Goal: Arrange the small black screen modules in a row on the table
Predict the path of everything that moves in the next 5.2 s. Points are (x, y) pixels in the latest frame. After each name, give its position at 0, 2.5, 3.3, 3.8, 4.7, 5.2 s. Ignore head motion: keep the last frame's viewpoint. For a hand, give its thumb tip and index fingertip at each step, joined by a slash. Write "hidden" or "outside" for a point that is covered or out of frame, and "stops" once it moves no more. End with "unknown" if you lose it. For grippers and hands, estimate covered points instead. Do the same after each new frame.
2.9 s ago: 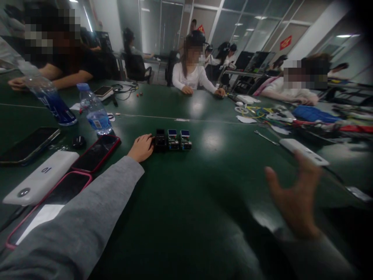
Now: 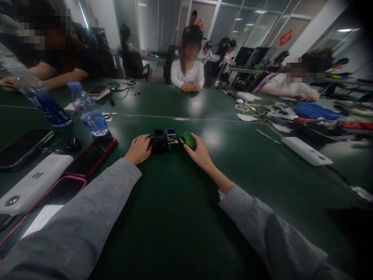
green circuit board module with small screen: (189, 140) hidden hidden (307, 198) (157, 275) (157, 275)

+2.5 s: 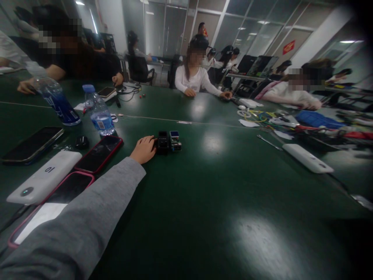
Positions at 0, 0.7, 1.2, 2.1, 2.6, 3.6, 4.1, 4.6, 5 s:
green circuit board module with small screen: hidden hidden (307, 204) (162, 265) stops

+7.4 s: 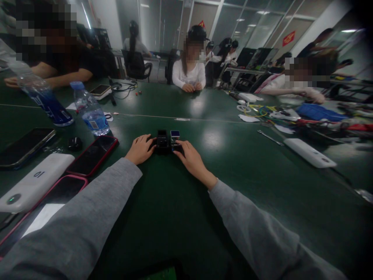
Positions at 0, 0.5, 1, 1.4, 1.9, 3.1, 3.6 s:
right hand: (175, 151)/(174, 142) (175, 151)/(174, 142) (175, 151)/(175, 142) (175, 151)/(174, 140) (179, 147)/(180, 142) stops

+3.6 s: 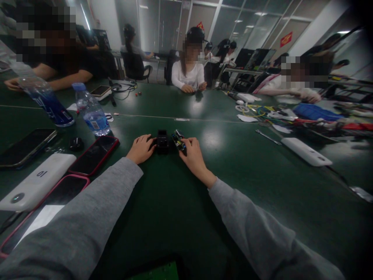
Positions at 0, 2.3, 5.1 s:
black module casing with screen window: (163, 141) (163, 141) (293, 188)
right hand: (182, 151)/(180, 141) (207, 167)/(210, 148) (298, 200)/(295, 182)

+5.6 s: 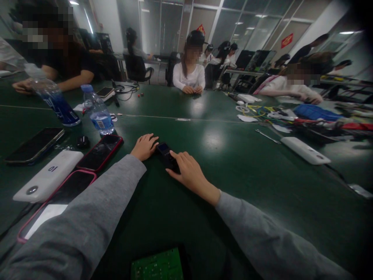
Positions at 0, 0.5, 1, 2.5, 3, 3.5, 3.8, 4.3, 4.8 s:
black module casing with screen window: (167, 156) (168, 141) (170, 141) (170, 140) (170, 140) (170, 140) (170, 138) (173, 140) (174, 138)
right hand: (167, 169)/(170, 153) (167, 150)/(169, 136) (169, 150)/(170, 137) unknown

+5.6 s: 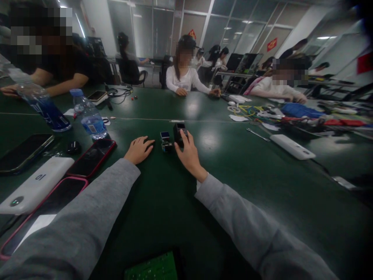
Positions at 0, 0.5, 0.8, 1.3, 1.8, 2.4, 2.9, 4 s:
green circuit board module with small screen: (152, 267) (152, 267) (152, 267) (170, 193) (187, 179) (206, 148) (200, 143) (209, 141)
right hand: (176, 144)/(180, 130) (175, 145)/(179, 132) (147, 279)/(126, 241) (174, 206)/(168, 181) (191, 192)/(186, 169) (206, 155)/(210, 145) (200, 149)/(203, 139) (208, 144)/(211, 137)

